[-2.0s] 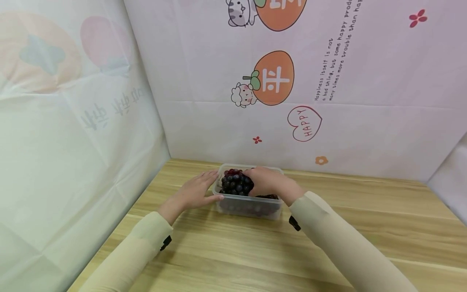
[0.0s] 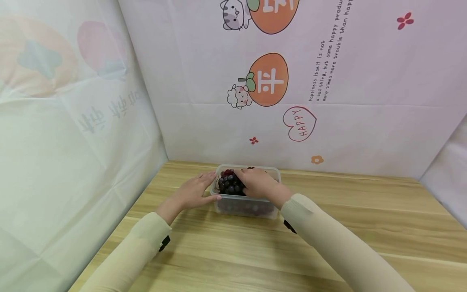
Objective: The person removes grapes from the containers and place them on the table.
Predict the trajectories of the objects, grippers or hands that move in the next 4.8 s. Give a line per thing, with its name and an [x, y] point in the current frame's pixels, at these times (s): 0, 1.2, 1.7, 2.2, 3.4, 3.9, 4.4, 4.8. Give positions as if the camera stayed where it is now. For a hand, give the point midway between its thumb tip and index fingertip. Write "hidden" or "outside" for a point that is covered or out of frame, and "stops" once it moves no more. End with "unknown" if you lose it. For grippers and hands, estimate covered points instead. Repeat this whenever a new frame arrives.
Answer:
black grape bunch: [242, 186] [242, 185] [243, 180] [244, 175] [263, 153] [282, 145] [302, 144] [311, 148]
right hand: [243, 181] [242, 176] [244, 171] [244, 168] [266, 149] [285, 141] [308, 139] [317, 143]

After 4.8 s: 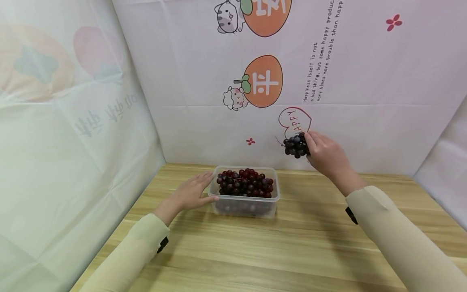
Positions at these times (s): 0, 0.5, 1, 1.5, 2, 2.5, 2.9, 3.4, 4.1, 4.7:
black grape bunch: [306, 148] [309, 155] [304, 165] [302, 170] [302, 174] [302, 176] [302, 178] [302, 179] stops
right hand: [312, 142] [314, 150] [309, 161] [307, 167] [308, 172] [307, 176] [307, 179] stops

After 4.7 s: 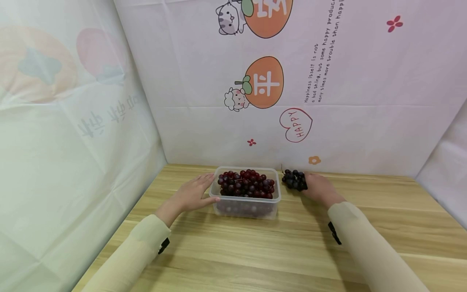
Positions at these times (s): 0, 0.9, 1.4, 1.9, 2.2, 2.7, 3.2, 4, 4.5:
right hand: [307, 182] [308, 177] [303, 168] [284, 162] [274, 164] [259, 171] [252, 177] [249, 181] [248, 183]

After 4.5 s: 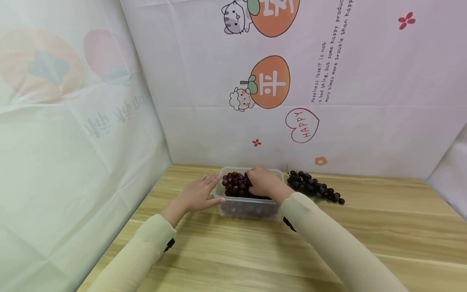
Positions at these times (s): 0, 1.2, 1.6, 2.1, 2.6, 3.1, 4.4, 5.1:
red grape bunch: [248, 182] [247, 181] [247, 181] [248, 180] [248, 178] [249, 177] [252, 169] [253, 159]
right hand: [253, 184] [253, 185] [254, 183] [253, 182] [251, 174] [253, 171] [259, 163] [261, 150]

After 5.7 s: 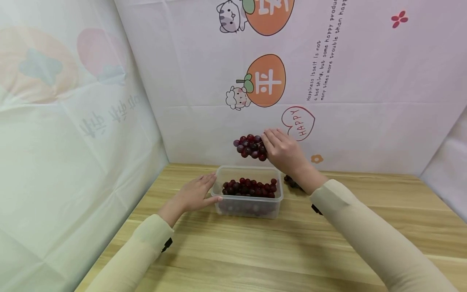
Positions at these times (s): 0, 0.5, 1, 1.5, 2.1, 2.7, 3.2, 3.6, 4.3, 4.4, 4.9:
red grape bunch: [260, 148] [278, 144] [301, 143] [326, 142] [351, 147] [368, 154] [371, 161] [369, 169] [359, 173] [359, 173] [356, 177]
right hand: [269, 139] [289, 135] [313, 135] [339, 135] [364, 142] [380, 151] [386, 165] [386, 172] [375, 178] [374, 179] [369, 184]

